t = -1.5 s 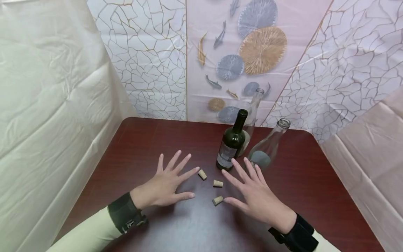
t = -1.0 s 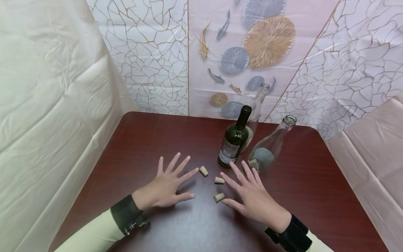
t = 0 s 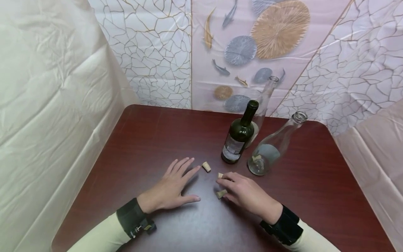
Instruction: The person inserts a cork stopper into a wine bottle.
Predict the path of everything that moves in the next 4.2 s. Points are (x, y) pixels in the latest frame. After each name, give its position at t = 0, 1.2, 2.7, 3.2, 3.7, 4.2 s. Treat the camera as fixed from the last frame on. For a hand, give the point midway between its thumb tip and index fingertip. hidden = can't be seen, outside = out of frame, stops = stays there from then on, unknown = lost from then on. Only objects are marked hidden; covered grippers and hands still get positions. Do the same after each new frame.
tan cork stopper: (222, 193) (215, 188) (223, 163) (220, 167) stops
left hand: (204, 181) (205, 177) (224, 164) (220, 166) stops
right hand: (223, 189) (217, 188) (228, 162) (224, 168) stops

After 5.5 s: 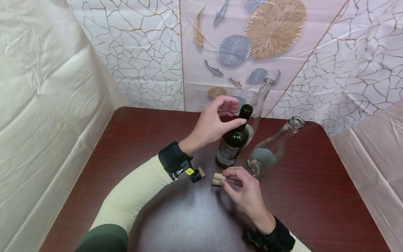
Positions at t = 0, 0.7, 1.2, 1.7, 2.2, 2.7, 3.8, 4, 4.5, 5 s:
dark green wine bottle: (234, 139) (232, 141) (221, 148) (219, 150) stops
tan cork stopper: (219, 176) (217, 179) (214, 183) (219, 180) (223, 166) (230, 153) (238, 120) (236, 117) (228, 116) (225, 119)
left hand: (245, 113) (246, 120) (233, 127) (230, 130) (229, 132) stops
right hand: (226, 178) (223, 179) (222, 183) (227, 178) (230, 166) (236, 151) (244, 117) (241, 113) (234, 112) (229, 116)

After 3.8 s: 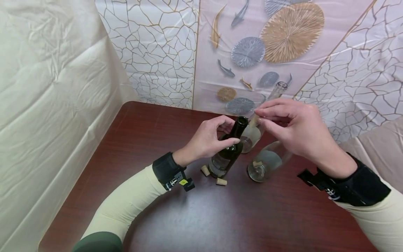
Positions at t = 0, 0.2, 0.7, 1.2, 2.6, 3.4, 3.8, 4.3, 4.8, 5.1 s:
tan cork stopper: (254, 120) (252, 117) (245, 116) (241, 118) (240, 120) (242, 119) (242, 119) (243, 119) (242, 119) (241, 111)
right hand: (260, 118) (258, 114) (251, 112) (245, 116) (243, 119) (243, 117) (245, 120) (248, 121) (245, 119) (246, 107)

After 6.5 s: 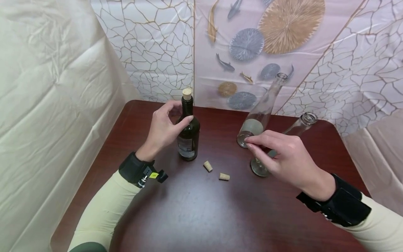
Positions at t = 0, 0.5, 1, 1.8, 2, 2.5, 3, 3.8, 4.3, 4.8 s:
tan cork stopper: (224, 177) (224, 177) (224, 177) (224, 177) (224, 177) (223, 176) (220, 175) (214, 163) (214, 164) (212, 167)
left hand: (193, 112) (182, 123) (184, 162) (184, 169) (185, 168) (186, 169) (190, 169) (216, 167) stops
right hand: (250, 146) (256, 145) (246, 170) (243, 176) (240, 175) (223, 175) (222, 174) (220, 162) (222, 163) (224, 167)

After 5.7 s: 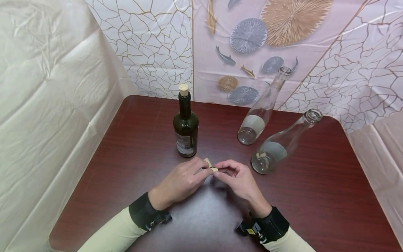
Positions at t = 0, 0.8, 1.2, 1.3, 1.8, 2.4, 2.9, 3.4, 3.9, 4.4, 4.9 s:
clear glass bottle with a pale label: (262, 109) (262, 109) (262, 109) (262, 109) (262, 109) (262, 109) (264, 112) (258, 115) (239, 127) (230, 133) (228, 135)
tan cork stopper: (213, 170) (220, 172) (223, 175) (226, 176) (230, 179) (230, 179) (230, 181) (230, 181) (228, 184) (228, 186) (228, 180)
left hand: (214, 172) (221, 173) (228, 151) (232, 143) (257, 115) (281, 83) (283, 87) (277, 92) (254, 106) (244, 114) (241, 117)
right hand: (218, 170) (224, 170) (230, 173) (233, 174) (237, 178) (237, 178) (236, 180) (236, 180) (235, 183) (234, 183) (235, 176)

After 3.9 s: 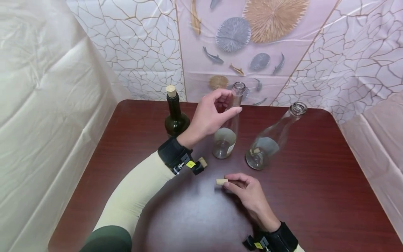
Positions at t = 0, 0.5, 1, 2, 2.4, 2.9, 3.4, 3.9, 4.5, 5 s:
clear glass bottle with a pale label: (229, 125) (220, 131) (218, 133) (211, 139) stops
tan cork stopper: (222, 182) (222, 183) (221, 178) (226, 168) (227, 147) (229, 124) (226, 107) (219, 97) (217, 100) (217, 101)
tan cork stopper: (203, 162) (203, 162) (203, 162) (189, 172) (184, 176) stops
left hand: (241, 103) (231, 112) (229, 115) (223, 121) stops
right hand: (228, 180) (228, 180) (228, 173) (233, 164) (233, 143) (235, 123) (233, 104) (225, 92) (222, 98) (222, 100)

